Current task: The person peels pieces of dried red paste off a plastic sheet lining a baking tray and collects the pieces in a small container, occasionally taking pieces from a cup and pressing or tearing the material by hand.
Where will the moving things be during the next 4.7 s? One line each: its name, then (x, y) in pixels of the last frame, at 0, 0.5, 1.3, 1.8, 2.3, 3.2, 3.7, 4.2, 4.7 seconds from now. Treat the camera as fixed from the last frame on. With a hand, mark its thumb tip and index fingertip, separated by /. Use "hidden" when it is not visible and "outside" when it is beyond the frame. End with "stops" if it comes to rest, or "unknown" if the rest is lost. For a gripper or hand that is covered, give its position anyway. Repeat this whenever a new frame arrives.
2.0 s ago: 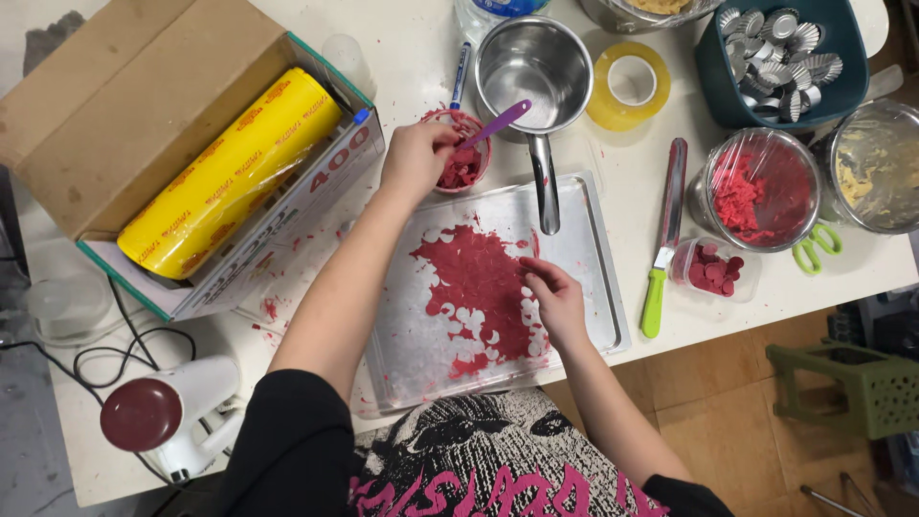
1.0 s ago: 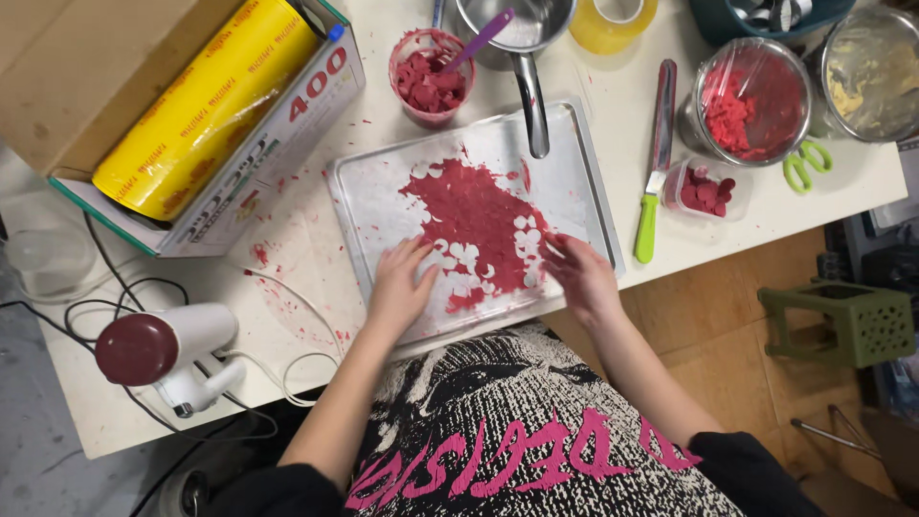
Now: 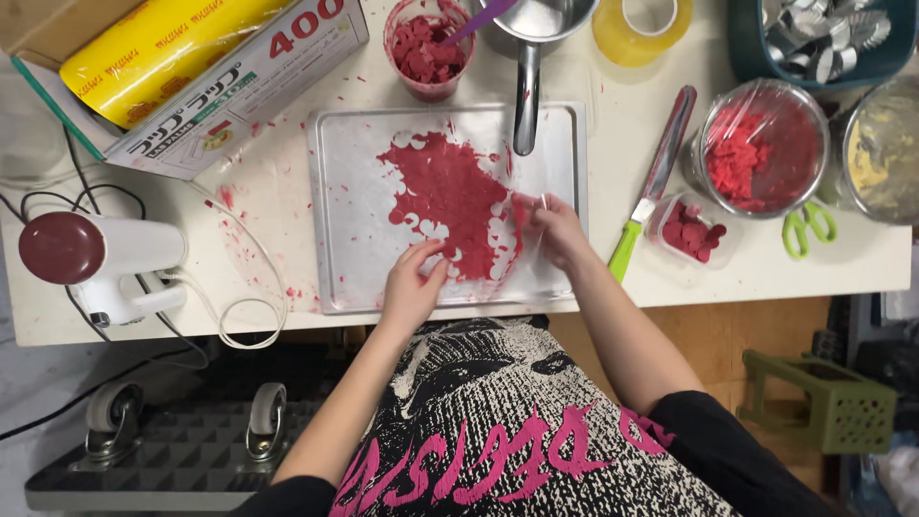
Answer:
clear plastic sheet with dried red paste: (442, 204) (438, 201) (427, 197) (425, 197) (423, 197) (426, 192) (441, 200) stops
left hand: (445, 262)/(441, 246) (492, 218)/(476, 193) (477, 211)/(466, 201) (479, 217)/(461, 196) (474, 219)/(457, 198) (438, 216)/(437, 200) (443, 209)/(449, 192) (476, 225)/(475, 200) (449, 216)/(446, 192)
right hand: (529, 214)/(521, 198) (525, 225)/(514, 189) (513, 227)/(499, 200) (510, 220)/(501, 199) (504, 217)/(495, 195) (510, 215)/(498, 194) (564, 217)/(590, 184) (498, 236)/(490, 221) (482, 207)/(476, 205)

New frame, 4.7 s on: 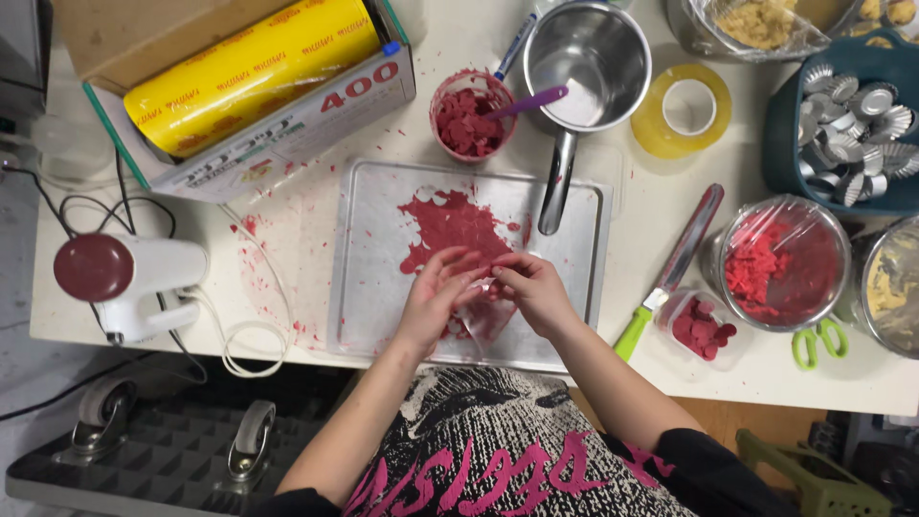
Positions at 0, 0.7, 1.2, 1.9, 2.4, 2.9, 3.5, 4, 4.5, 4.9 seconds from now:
left hand: (465, 277)/(465, 251) (409, 229)/(421, 212) (373, 275)/(384, 259) (514, 403)/(545, 377) (432, 379)/(445, 354) (429, 333)/(439, 313) (477, 291)/(471, 269) (479, 283)/(473, 267) (478, 267)/(477, 256) (480, 114)/(482, 95)
right hand: (498, 269)/(492, 265) (500, 139)/(493, 133) (498, 128)/(496, 98) (500, 255)/(513, 240) (491, 273)/(505, 261) (508, 273)/(511, 271) (683, 332)/(683, 325) (703, 329)/(710, 322) (680, 322)/(685, 315) (584, 320)/(590, 311)

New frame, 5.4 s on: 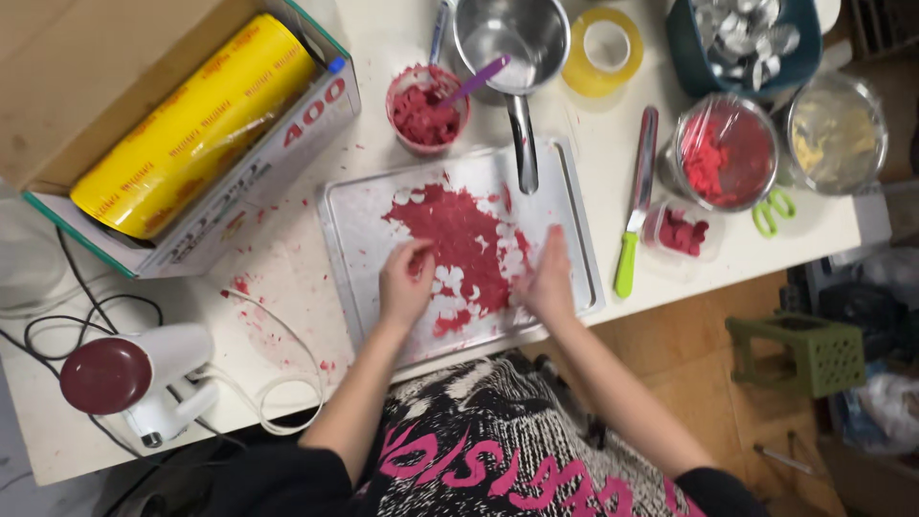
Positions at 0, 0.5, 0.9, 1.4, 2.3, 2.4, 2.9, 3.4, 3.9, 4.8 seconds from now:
clear plastic sheet with dried red paste: (454, 251) (455, 258) (448, 254) (437, 254) (440, 263) (445, 260) (458, 256) (446, 260) (444, 254) (421, 244)
handful of dried red paste pieces: hidden hidden hidden hidden hidden hidden hidden hidden (485, 323) (436, 289)
left hand: (429, 255)/(430, 242) (445, 315)/(447, 305) (475, 301)/(466, 272) (498, 318)/(459, 269) (421, 287)/(438, 279) (424, 285)/(440, 277) (436, 281)/(447, 281) (428, 307)/(432, 305) (501, 319)/(499, 304) (447, 284)/(444, 272)
right hand: (517, 270)/(547, 217) (521, 274)/(519, 266) (537, 267)/(513, 254) (521, 277)/(499, 258) (530, 267)/(501, 248) (541, 274)/(514, 254) (553, 279)/(530, 256) (571, 331)/(529, 295) (519, 320)/(501, 305) (493, 295)/(467, 287)

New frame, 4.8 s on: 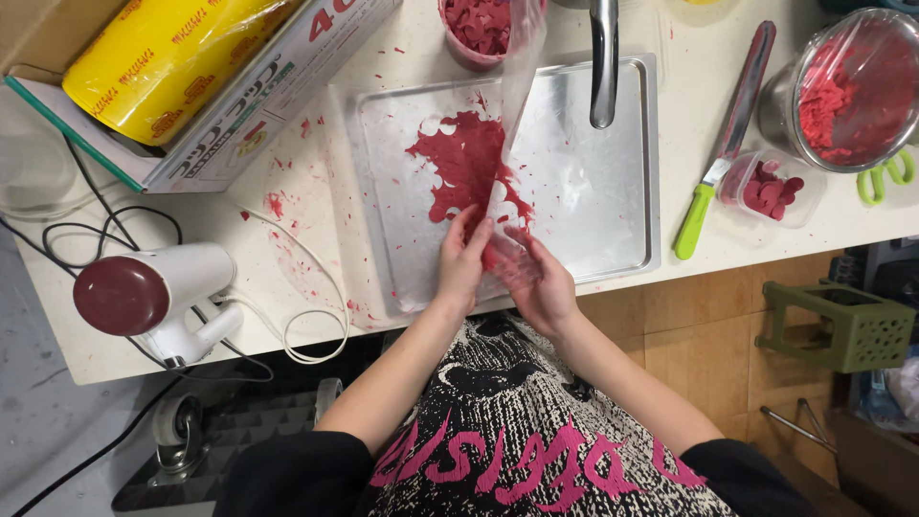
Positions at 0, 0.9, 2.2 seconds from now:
clear plastic sheet with dried red paste: (465, 175) (491, 183) (491, 183)
handful of dried red paste pieces: (472, 227) (480, 228) (593, 232)
left hand: (486, 223)/(482, 208) (465, 206)/(481, 207) (591, 207)/(605, 209)
right hand: (536, 239)/(507, 228) (615, 249)/(601, 242) (769, 211)/(764, 209)

